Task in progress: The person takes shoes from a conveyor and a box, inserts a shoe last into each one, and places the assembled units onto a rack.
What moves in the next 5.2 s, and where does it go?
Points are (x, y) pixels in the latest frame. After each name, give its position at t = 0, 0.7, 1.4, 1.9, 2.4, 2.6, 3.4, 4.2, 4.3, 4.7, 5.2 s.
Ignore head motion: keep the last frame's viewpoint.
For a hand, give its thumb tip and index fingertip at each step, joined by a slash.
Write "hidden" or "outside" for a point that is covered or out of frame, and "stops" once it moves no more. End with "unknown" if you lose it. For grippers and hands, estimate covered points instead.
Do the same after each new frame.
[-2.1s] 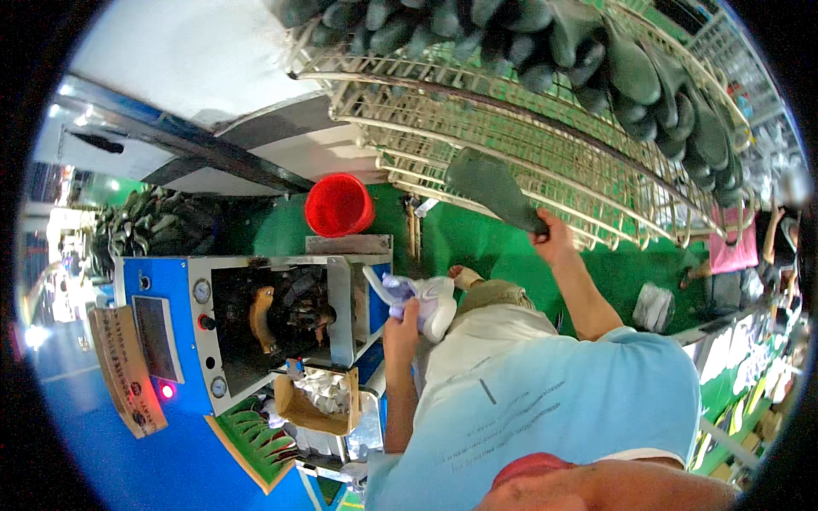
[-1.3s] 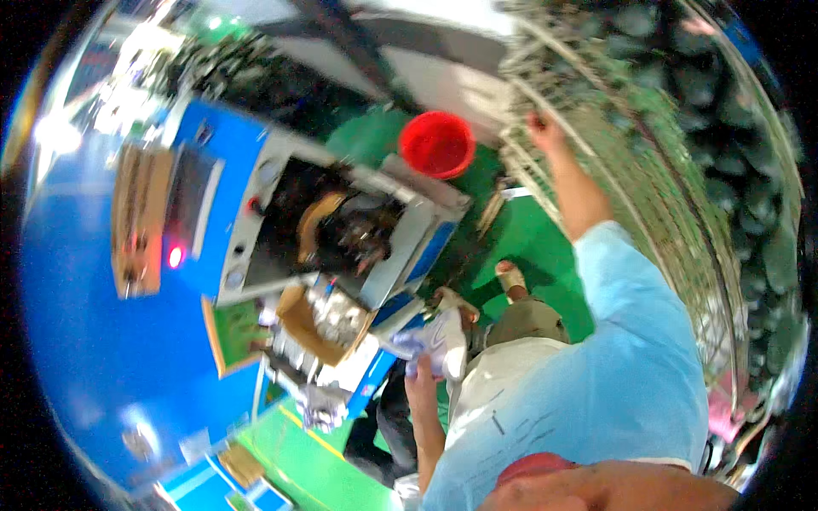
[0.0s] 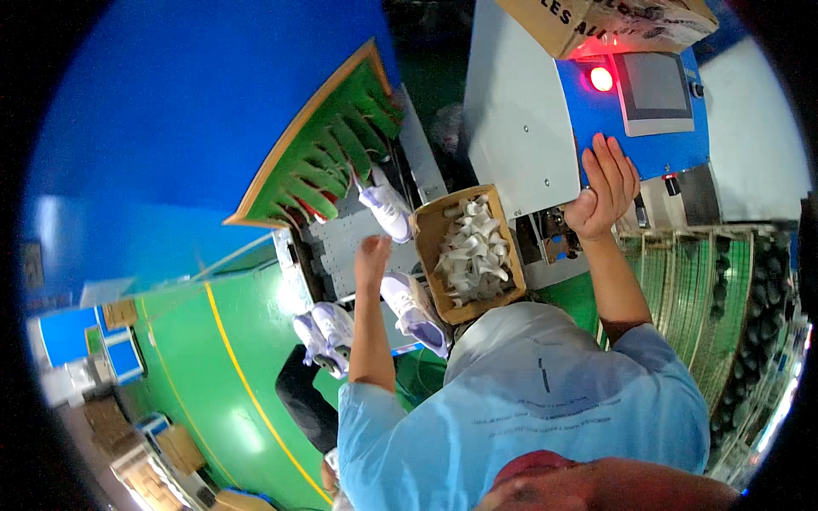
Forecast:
white and lavender sneaker: (386, 208) (349, 246) (641, 269) (641, 291) (629, 258) (617, 236) (600, 229) (594, 332) (585, 311) (625, 297) (654, 297)
dark green shoe last: hidden hidden hidden (604, 287) hidden hidden hidden (590, 247) (585, 246) (748, 319) (755, 399)
left hand: (385, 245)/(383, 245) (362, 249)/(344, 245) (593, 279)/(580, 274) (601, 270)/(599, 275) (586, 285)/(571, 278) (564, 281)/(552, 284) (530, 272)/(528, 278) (578, 305)/(571, 311) (572, 298)/(564, 301) (611, 283)/(603, 285) (647, 277)/(637, 276)
right hand: (580, 184)/(574, 142) (553, 216)/(573, 183) (637, 311)/(672, 237) (658, 287)/(624, 256) (636, 259)/(635, 213) (613, 230)/(624, 184) (583, 232)/(615, 193) (605, 275)/(604, 251) (587, 261)/(582, 235) (725, 355)/(745, 327) (746, 417)/(757, 409)

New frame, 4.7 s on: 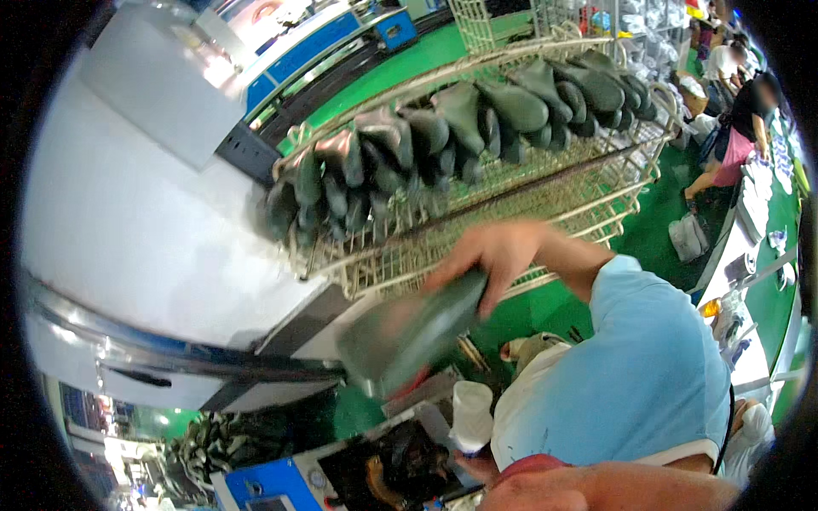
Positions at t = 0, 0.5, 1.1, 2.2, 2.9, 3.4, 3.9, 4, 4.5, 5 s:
white and lavender sneaker: outside outside outside outside outside outside outside outside outside (641, 476)
dark green shoe last: hidden hidden hidden (462, 308) (519, 2) hidden hidden hidden hidden hidden
white and lavender sneaker: (472, 416) (468, 364) (472, 421) (464, 429) (464, 417) (496, 437) outside outside outside (660, 470)
dark green shoe last: (412, 330) (529, 33) hidden hidden hidden hidden hidden hidden hidden hidden
left hand: (459, 439)/(468, 426) (446, 388)/(452, 382) (474, 443)/(476, 447) (467, 430)/(468, 431) (463, 412)/(465, 410) (489, 448)/(491, 439) outside outside (550, 506)/outside (658, 450)/(663, 452)
right hand: (491, 318)/(432, 289) (557, 34)/(537, 16) (531, 305)/(516, 303) (477, 304)/(475, 302) outside (501, 37)/(500, 35) (420, 80)/(413, 72) (403, 132)/(393, 120) (391, 382)/(381, 381) (402, 458)/(394, 461)

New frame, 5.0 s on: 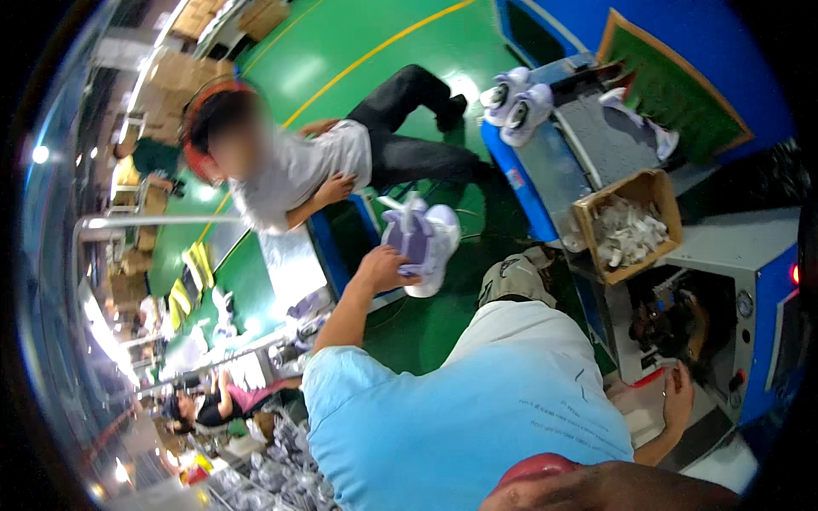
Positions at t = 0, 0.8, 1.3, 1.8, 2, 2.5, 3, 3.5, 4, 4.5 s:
white and lavender sneaker: (620, 106) (620, 106) (611, 102) (661, 137) (689, 198) (681, 351) (651, 420) (653, 416) (669, 384) (689, 360)
dark green shoe last: hidden hidden hidden (659, 131) (665, 172) (663, 303) (654, 355) (635, 362) hidden hidden
left hand: (416, 281)/(406, 264) (531, 219)/(534, 209) (599, 120)/(589, 97) (625, 154)/(624, 163) (631, 219)/(637, 230) (634, 339)/(650, 312) (617, 366)/(613, 362) (654, 354)/(641, 349) (653, 340)/(649, 334) (645, 342)/(638, 342)
right hand: (671, 378)/(680, 364) (759, 296)/(776, 293) (742, 320)/(759, 322) (744, 307)/(760, 308) (688, 248)/(720, 248) (661, 354)/(678, 328) (643, 397)/(645, 376) (625, 400)/(658, 377) (643, 382)/(661, 376) (666, 351)/(695, 351)

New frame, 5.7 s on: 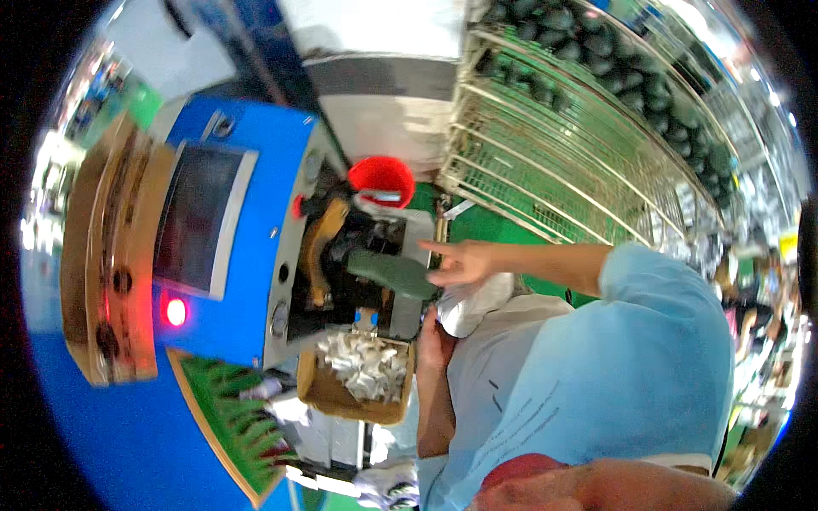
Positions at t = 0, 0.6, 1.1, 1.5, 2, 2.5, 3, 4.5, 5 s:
white and lavender sneaker: (473, 301) (447, 284) (473, 246) (408, 326) (377, 420) hidden hidden (376, 426) (376, 426)
dark green shoe last: (392, 273) (554, 134) (585, 119) hidden hidden hidden hidden hidden hidden
white and lavender sneaker: (274, 404) (274, 404) (274, 404) (274, 404) (274, 404) (280, 392) (304, 399) (451, 237) (462, 262)
dark green shoe last: hidden hidden hidden hidden hidden hidden hidden (417, 262) (454, 299)
left hand: (426, 307)/(451, 296) (430, 294)/(429, 303) (464, 252)/(457, 258) (388, 372)/(382, 367) (407, 413)/(402, 420) (285, 384)/(291, 399) (292, 398)/(294, 401) (393, 308)/(409, 303) (438, 293)/(439, 297)
right hand: (436, 293)/(419, 260) (558, 164)/(563, 147) (573, 125)/(578, 129) (531, 128)/(532, 119) (306, 273)/(278, 266) (281, 308)/(257, 293) (272, 316)/(248, 303) (455, 213)/(422, 232) (468, 257)/(421, 251)

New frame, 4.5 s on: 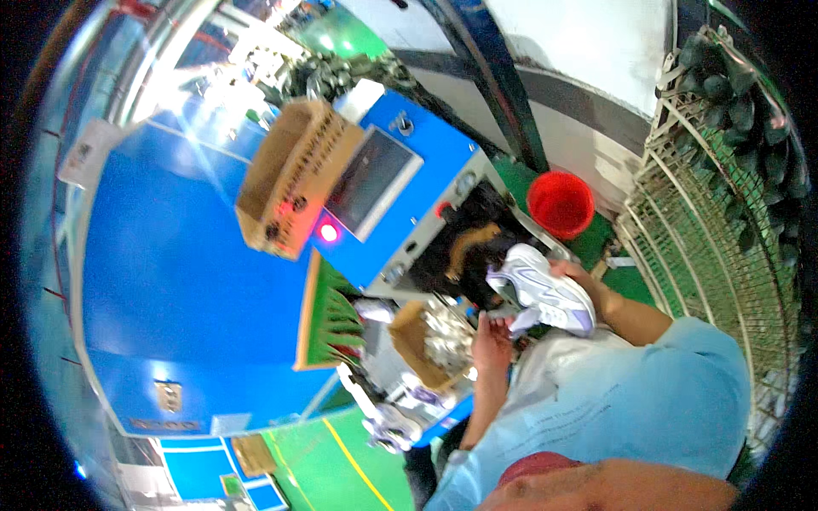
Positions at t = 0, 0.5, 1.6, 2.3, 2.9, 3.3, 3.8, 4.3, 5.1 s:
white and lavender sneaker: (543, 290) (470, 314) (449, 273) (459, 332) (591, 331) (612, 321) (385, 408) (375, 423) hidden
dark green shoe last: (507, 295) (528, 337) hidden (507, 272) (719, 260) (771, 257) hidden hidden hidden
left hand: (485, 316)/(499, 319) (520, 325)/(523, 328) (476, 331)/(486, 336) (512, 309)/(544, 315) (530, 345)/(526, 334) (532, 352)/(526, 347) (412, 419)/(405, 408) (461, 406)/(453, 407) outside
right hand: (556, 272)/(529, 273) (550, 313)/(528, 286) (495, 271)/(492, 231) (538, 332)/(530, 296) (706, 283)/(730, 277) (757, 260)/(756, 271) (626, 264)/(622, 248) (541, 303)/(536, 291) (452, 300)/(438, 292)

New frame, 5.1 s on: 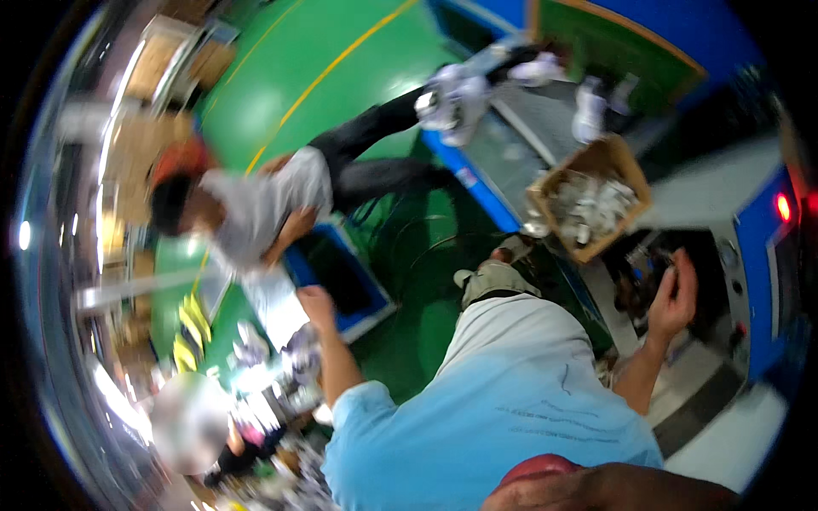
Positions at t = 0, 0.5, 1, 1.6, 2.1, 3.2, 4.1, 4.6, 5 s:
white and lavender sneaker: (589, 110) (583, 116) (580, 80) (687, 288) (629, 377) (672, 304) (584, 342) (598, 368) (561, 410)
dark green shoe last: hidden (581, 100) (561, 63) (605, 189) (616, 336) hidden (645, 314) (551, 469) outside
left hand: (328, 277)/(325, 279) (593, 120)/(573, 115) (570, 89)/(561, 72) (657, 265)/(649, 238) (624, 314)/(614, 326) (607, 245)/(597, 250) (594, 320)/(584, 332) (584, 354)/(589, 337) (570, 390)/(571, 382)
right hand: (673, 277)/(684, 263) (715, 256)/(740, 259) (712, 252)/(737, 255) (653, 299)/(704, 313) (626, 384)/(638, 350) (656, 300)/(689, 303) (637, 326)/(641, 329) (545, 465)/(538, 472) (481, 509)/(476, 510)

